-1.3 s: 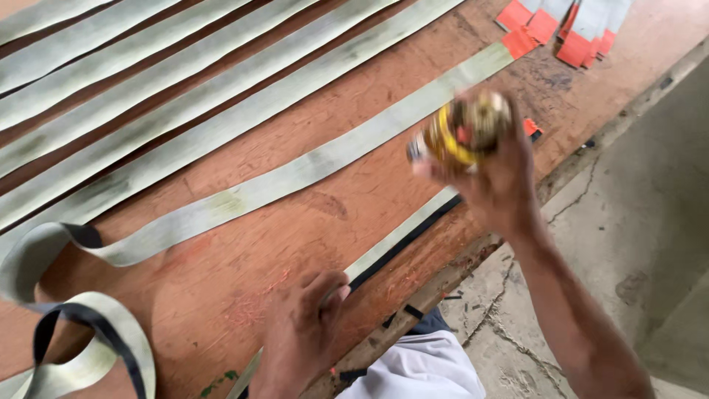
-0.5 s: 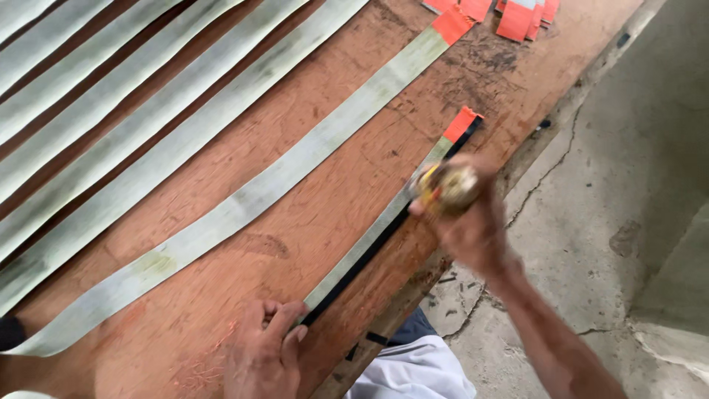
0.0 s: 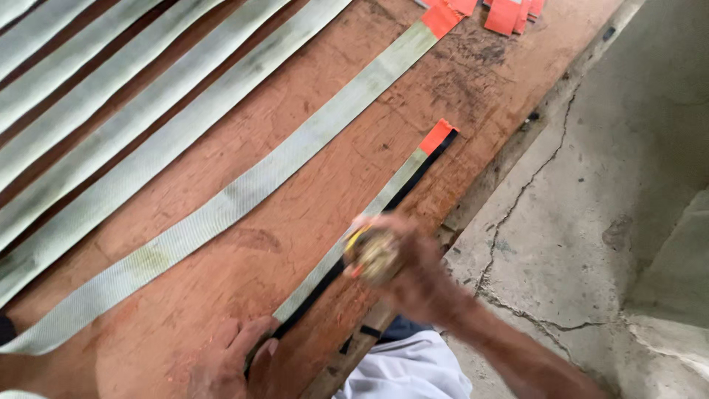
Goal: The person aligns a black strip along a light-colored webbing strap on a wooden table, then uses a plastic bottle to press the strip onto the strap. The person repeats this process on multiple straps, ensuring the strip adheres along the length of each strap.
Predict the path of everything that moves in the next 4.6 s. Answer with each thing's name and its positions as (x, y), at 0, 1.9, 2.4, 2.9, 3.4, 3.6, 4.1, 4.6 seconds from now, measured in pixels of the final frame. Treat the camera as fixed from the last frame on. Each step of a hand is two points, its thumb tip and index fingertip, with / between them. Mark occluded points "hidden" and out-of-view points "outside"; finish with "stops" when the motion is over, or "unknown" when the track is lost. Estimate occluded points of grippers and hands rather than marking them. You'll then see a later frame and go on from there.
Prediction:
plastic bottle with yellow label: (373, 252) (429, 140) (430, 154) (354, 269) (490, 94) (338, 284) (536, 78) (455, 150)
webbing strap with black edge strip: (299, 299) (304, 291) (298, 297) (313, 292) (320, 276) (367, 214) (355, 250) (348, 258)
left hand: (271, 343)/(269, 319) (291, 322)/(278, 311) (304, 319)/(282, 295) (301, 322)/(298, 302) (298, 316)/(293, 299) (300, 314)/(295, 298) (336, 291)/(330, 279) (339, 287)/(314, 284)
right hand: (352, 263)/(378, 227) (385, 161)/(425, 119) (402, 178)/(437, 135) (351, 276)/(371, 240) (443, 116)/(484, 82) (357, 256)/(370, 221) (480, 127)/(526, 85) (411, 172)/(448, 136)

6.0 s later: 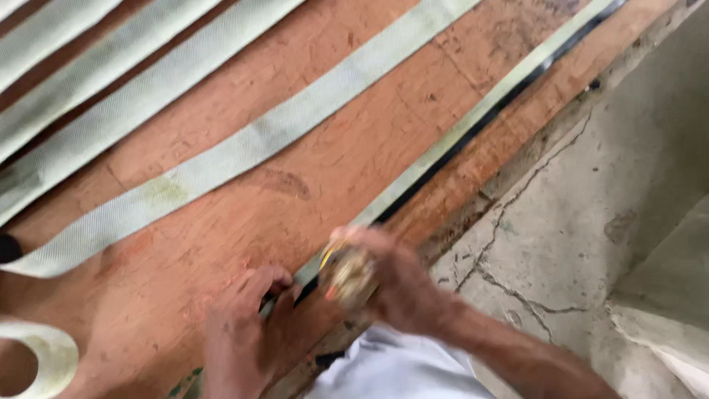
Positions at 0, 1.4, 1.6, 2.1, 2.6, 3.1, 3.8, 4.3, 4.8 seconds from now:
plastic bottle with yellow label: (349, 273) (431, 200) (443, 174) (470, 176) (519, 107) (463, 185) (470, 149) (491, 166) (461, 186)
webbing strap with black edge strip: (404, 186) (358, 224) (365, 219) (513, 115) (413, 188) (392, 211) (398, 200) (408, 193) (463, 123)
left hand: (293, 293)/(286, 286) (311, 292)/(301, 281) (303, 302)/(293, 289) (397, 241)/(389, 231) (323, 278)/(323, 268) (317, 284)/(318, 271) (322, 278)/(300, 276) (357, 256)/(356, 250) (319, 294)/(315, 285)
right hand: (350, 268)/(371, 227) (409, 218)/(444, 172) (437, 184)/(453, 146) (443, 190)/(493, 141) (468, 140)/(510, 95) (427, 195)/(475, 163) (439, 163)/(486, 133) (456, 185)/(514, 138) (419, 203)/(463, 166)

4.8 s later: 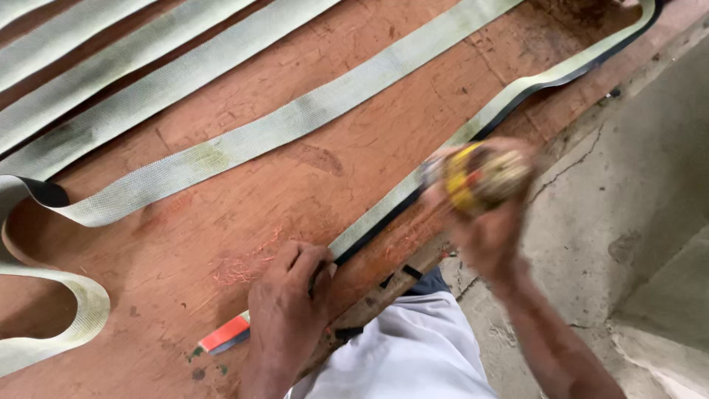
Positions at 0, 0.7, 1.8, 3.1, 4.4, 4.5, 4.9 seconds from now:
plastic bottle with yellow label: (479, 177) (379, 252) (397, 235) (360, 262) (378, 271) (448, 185) (411, 223)
webbing strap with black edge strip: (487, 116) (478, 126) (471, 108) (458, 117) (519, 97) (522, 80) (530, 80)
left hand: (329, 270)/(325, 261) (326, 280)/(324, 273) (308, 256)/(312, 245) (310, 259)/(296, 252) (336, 294)/(336, 264) (313, 287)/(333, 264) (342, 267)/(325, 252)
right hand: (435, 191)/(482, 159) (368, 258)/(392, 220) (365, 259)/(394, 204) (331, 286)/(350, 237) (369, 274)/(393, 232) (411, 207)/(448, 179) (392, 235)/(413, 199)

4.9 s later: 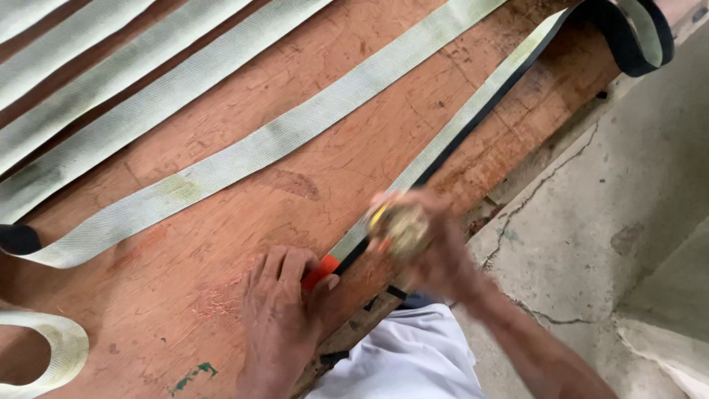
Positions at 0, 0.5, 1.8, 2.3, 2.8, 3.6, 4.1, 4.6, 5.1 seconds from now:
plastic bottle with yellow label: (398, 229) (398, 118) (368, 114) stops
webbing strap with black edge strip: (504, 80) (530, 62) (490, 157) (494, 108) (317, 81) (249, 81) stops
light webbing strap with orange tips: (177, 191) (177, 191) (177, 191) (177, 191) (177, 191) (163, 166) (169, 168) (414, 271) (257, 275)
left hand: (334, 278)/(316, 264) (318, 285)/(324, 273) (203, 318)/(191, 300) (192, 323)/(182, 314) (151, 307)/(136, 293) (167, 219)/(125, 172) (111, 200)/(114, 189) (112, 267)/(100, 249) (434, 271)/(437, 246)
right hand: (381, 242)/(398, 205) (369, 144)/(411, 76) (596, 22)/(600, 19) outside outside outside (513, 30)/(522, 26) (617, 22)/(651, 6) (485, 147)/(488, 127)

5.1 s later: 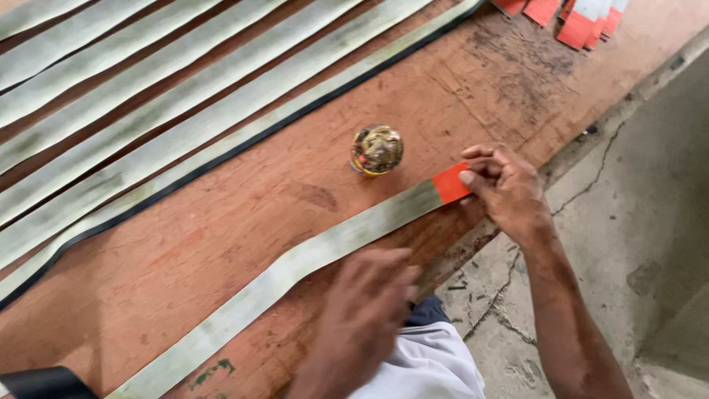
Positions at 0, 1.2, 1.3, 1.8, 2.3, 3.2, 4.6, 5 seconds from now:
light webbing strap with orange tips: (260, 294) (298, 262) (298, 259) (296, 270) (295, 276) (299, 273) (273, 295) (267, 296)
left hand: (407, 289)/(408, 267) (440, 195)/(435, 191) (440, 193)/(433, 190) (437, 195)/(429, 197) (434, 198)/(427, 200) (432, 203)/(424, 205) (415, 226)/(402, 227) (412, 223)/(398, 221)
right hand: (462, 175)/(465, 156) (466, 210)/(465, 198) (464, 215)/(461, 199) (456, 235)/(449, 202) (455, 245)/(445, 210) (467, 238)/(452, 206) (452, 264)/(421, 226) (449, 259)/(426, 226)

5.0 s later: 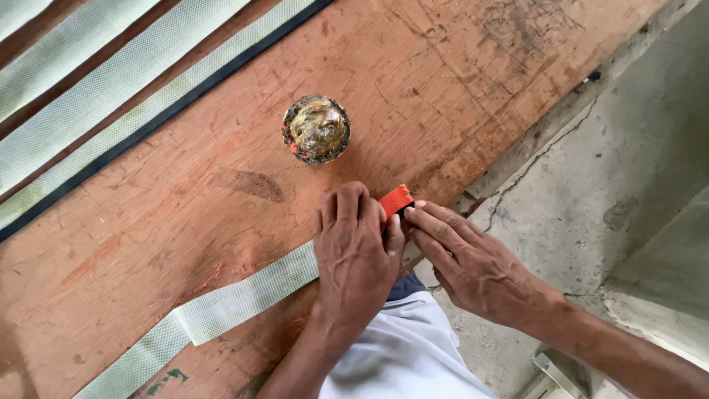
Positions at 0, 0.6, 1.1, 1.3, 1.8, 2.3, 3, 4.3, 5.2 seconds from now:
light webbing strap with orange tips: (227, 307) (232, 308) (233, 307) (230, 311) (232, 309) (229, 301) (230, 311) (201, 322) (218, 317)
left hand: (396, 221)/(380, 219) (385, 229)/(375, 228) (389, 235)/(371, 229) (383, 234)/(371, 228) (378, 237)/(369, 234) (381, 233)/(365, 230) (365, 245)/(354, 243) (325, 265)/(311, 266) (346, 258)/(337, 258)
right hand: (434, 259)/(411, 224) (443, 257)/(410, 223) (436, 258)/(418, 236) (439, 256)/(419, 229) (441, 258)/(407, 222) (421, 261)/(404, 234) (431, 259)/(398, 226) (398, 285)/(364, 257) (475, 227)/(449, 204)

